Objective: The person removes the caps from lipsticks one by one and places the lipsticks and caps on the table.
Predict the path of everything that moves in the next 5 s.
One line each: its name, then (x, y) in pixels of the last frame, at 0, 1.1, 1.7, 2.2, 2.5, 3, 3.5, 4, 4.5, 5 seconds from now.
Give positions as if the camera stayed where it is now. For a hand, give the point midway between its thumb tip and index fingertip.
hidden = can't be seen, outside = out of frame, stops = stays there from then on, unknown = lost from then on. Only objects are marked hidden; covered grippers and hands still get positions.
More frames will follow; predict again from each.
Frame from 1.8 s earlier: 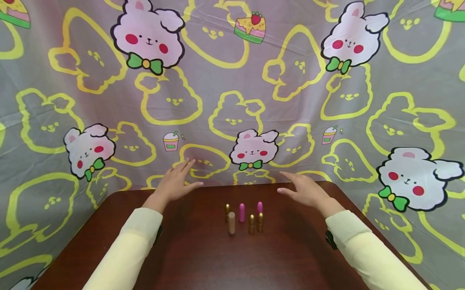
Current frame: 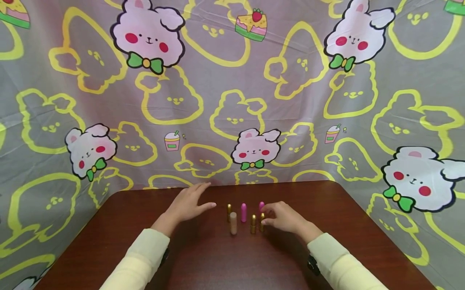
gold lipstick body: (262, 226) (262, 215) (253, 200) (248, 186) (244, 181) (241, 175) (238, 174) (235, 174) stops
gold lipstick cap: (263, 217) (266, 206) (262, 193) (261, 181) (258, 177) (255, 173) (253, 172) stops
left hand: (212, 194) (216, 196) (221, 192) (222, 184) (221, 179) (225, 175) (233, 174) stops
right hand: (261, 220) (263, 207) (260, 195) (258, 181) (256, 177) (253, 173) (250, 172) (247, 172) stops

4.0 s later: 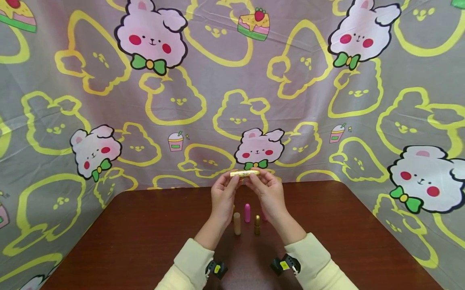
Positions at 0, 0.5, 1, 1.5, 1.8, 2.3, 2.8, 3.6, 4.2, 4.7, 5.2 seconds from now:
gold lipstick body: (238, 174) (238, 174) (237, 176) (237, 176) (237, 176) (231, 175) (224, 174) (216, 175) (208, 178) (200, 179) (195, 180)
gold lipstick cap: (254, 172) (253, 172) (253, 174) (253, 174) (253, 176) (261, 171) (266, 171) (278, 171) (291, 173) (302, 176) (313, 179)
left hand: (238, 173) (239, 173) (238, 175) (238, 175) (237, 176) (229, 175) (222, 174) (212, 176) (207, 177) (200, 178) (194, 180)
right hand: (250, 172) (250, 172) (250, 174) (250, 174) (249, 175) (260, 171) (264, 170) (277, 171) (290, 173) (300, 175) (311, 178)

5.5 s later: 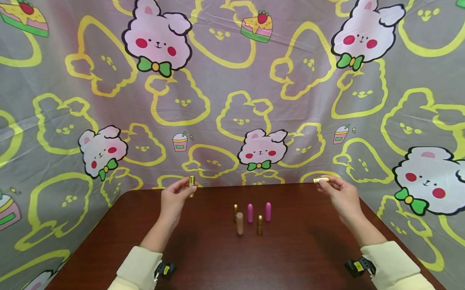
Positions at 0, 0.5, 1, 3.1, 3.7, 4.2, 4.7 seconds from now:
gold lipstick body: (192, 184) (174, 190) (158, 196) (136, 217) (134, 222) stops
gold lipstick cap: (321, 180) (332, 185) (342, 191) (360, 215) stops
left hand: (192, 183) (175, 187) (158, 193) (133, 217) (132, 222) stops
right hand: (321, 179) (333, 183) (342, 193) (360, 222) stops

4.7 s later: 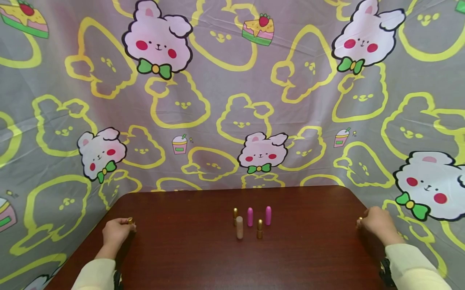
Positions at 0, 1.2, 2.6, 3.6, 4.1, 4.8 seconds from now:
gold lipstick body: (260, 232) (260, 232) (259, 233) (259, 232) (265, 220) (261, 202)
gold lipstick cap: (260, 223) (260, 223) (260, 223) (261, 221) (266, 211) (269, 195)
left hand: (130, 227) (130, 227) (130, 227) (130, 226) (130, 224) (130, 206)
right hand: (363, 223) (301, 211) (259, 227) (259, 225) (264, 215) (267, 199)

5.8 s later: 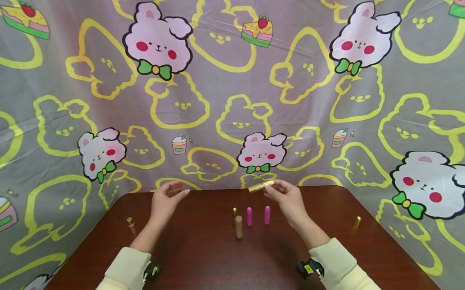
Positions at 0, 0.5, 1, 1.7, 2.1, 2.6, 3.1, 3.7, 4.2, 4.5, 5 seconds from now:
gold lipstick body: (256, 188) (252, 184) (249, 181) (245, 180) (243, 181) (242, 182) (242, 183) (230, 180) (227, 181) (223, 181) (213, 182)
gold lipstick cap: (269, 184) (266, 181) (264, 180) (259, 179) (257, 180) (256, 181) (256, 182) (268, 179) (269, 180) (271, 181) (279, 181)
left hand: (184, 187) (207, 186) (222, 183) (240, 182) (244, 182) (244, 183) (244, 184) (230, 182) (226, 183) (221, 183) (212, 183)
right hand: (266, 185) (263, 182) (261, 181) (257, 179) (254, 180) (252, 181) (252, 182) (266, 180) (267, 181) (270, 182) (278, 182)

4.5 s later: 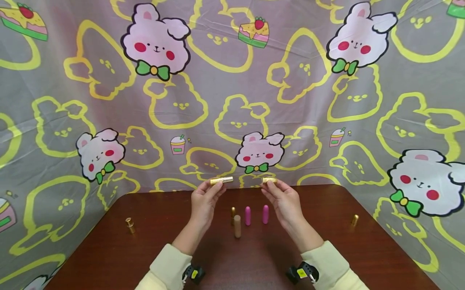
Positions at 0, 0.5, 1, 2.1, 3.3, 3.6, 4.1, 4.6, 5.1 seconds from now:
gold lipstick body: (221, 180) (211, 181) (201, 185) (160, 193) (119, 208) (113, 214) (111, 220) (112, 225) (113, 227)
gold lipstick cap: (269, 180) (276, 180) (291, 183) (326, 187) (345, 200) (345, 205) (343, 214) (341, 218) (339, 220)
left hand: (219, 182) (210, 183) (200, 183) (162, 191) (118, 204) (113, 208) (111, 216) (111, 223) (114, 225)
right hand: (267, 181) (275, 181) (289, 183) (325, 187) (346, 203) (345, 209) (344, 218) (341, 222) (339, 224)

